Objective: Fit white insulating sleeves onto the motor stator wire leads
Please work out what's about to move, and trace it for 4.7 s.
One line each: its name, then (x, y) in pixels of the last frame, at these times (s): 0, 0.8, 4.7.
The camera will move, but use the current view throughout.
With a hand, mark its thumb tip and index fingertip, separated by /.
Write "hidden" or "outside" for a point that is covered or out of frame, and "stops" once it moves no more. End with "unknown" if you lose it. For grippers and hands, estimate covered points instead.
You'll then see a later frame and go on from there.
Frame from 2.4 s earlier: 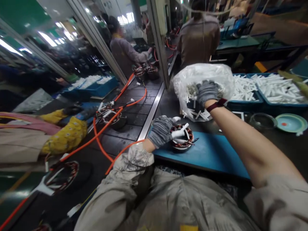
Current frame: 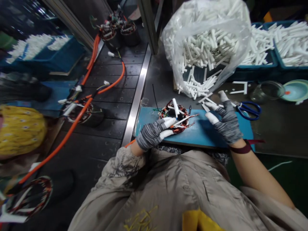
copper-wound stator with orange cable: (175, 118) (174, 120) (45, 93)
white insulating sleeve: (190, 117) (182, 119) hidden
left hand: (171, 131)/(175, 120) (170, 131)/(176, 119) (88, 94)/(67, 80)
right hand: (207, 113)/(206, 104) (191, 111)/(189, 111) unknown

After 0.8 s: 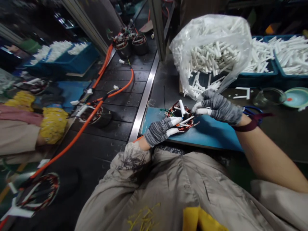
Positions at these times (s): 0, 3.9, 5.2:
copper-wound stator with orange cable: (180, 118) (70, 90) (68, 101)
copper-wound stator with orange cable: hidden (68, 141) (68, 149)
left hand: (176, 130)/(181, 119) (102, 94)/(86, 80) (81, 149)/(66, 143)

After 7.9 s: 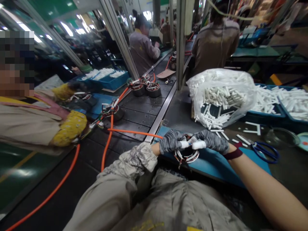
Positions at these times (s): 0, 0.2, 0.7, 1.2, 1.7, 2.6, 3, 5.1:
copper-wound stator with orange cable: (187, 150) (187, 148) (187, 151) (187, 150) (187, 151) (184, 139) (183, 139) (185, 143)
white insulating sleeve: hidden hidden hidden hidden hidden (214, 134) (213, 135) (196, 143)
left hand: (189, 143)/(182, 146) (188, 145)/(180, 148) (189, 142)/(183, 148) (189, 146)/(178, 148) (179, 160)/(188, 142) (185, 151)/(187, 139) (186, 148)/(188, 138) (185, 153)/(191, 146)
right hand: (192, 147)/(187, 145) (192, 148)/(185, 144) (190, 148)/(186, 146) (192, 145)/(190, 143) (199, 157)/(199, 149) (221, 137)/(219, 133) (211, 138)/(211, 137) (197, 137)/(197, 152)

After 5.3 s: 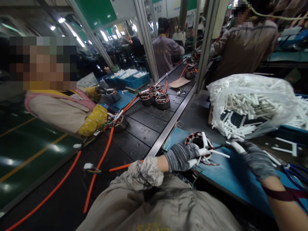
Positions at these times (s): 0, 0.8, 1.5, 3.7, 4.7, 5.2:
copper-wound stator with orange cable: (199, 148) (200, 149) (201, 149) (160, 139) hidden hidden
copper-wound stator with orange cable: (163, 101) (163, 101) (163, 101) (163, 101) (161, 114) (182, 132)

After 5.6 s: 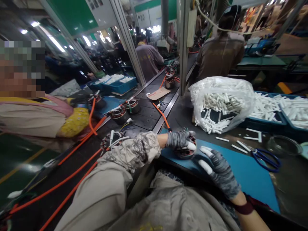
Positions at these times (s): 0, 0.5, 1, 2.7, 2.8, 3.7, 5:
copper-wound stator with orange cable: (185, 145) (192, 149) (193, 149) (188, 146) (188, 146) (187, 147) (185, 147)
white insulating sleeve: (222, 139) (222, 139) (222, 139) (222, 139) (221, 138) (204, 153) hidden
left hand: (192, 147)/(194, 138) (192, 149)/(195, 148) (192, 144)/(191, 142) (186, 154)/(187, 146) unknown
right hand: (201, 160)/(197, 149) (199, 162)/(190, 149) (199, 145)/(198, 146) (213, 142)/(214, 140) (219, 139)/(220, 139) (213, 158)/(207, 153) unknown

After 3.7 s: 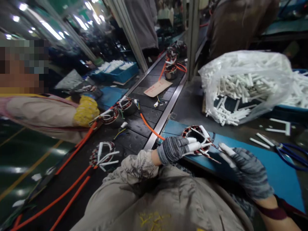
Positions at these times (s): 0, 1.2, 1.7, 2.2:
white insulating sleeve: (217, 148) hidden (219, 156) (219, 156)
left hand: (189, 150)/(199, 146) (190, 154)/(200, 150) (193, 155)/(198, 146) (197, 148)/(206, 145)

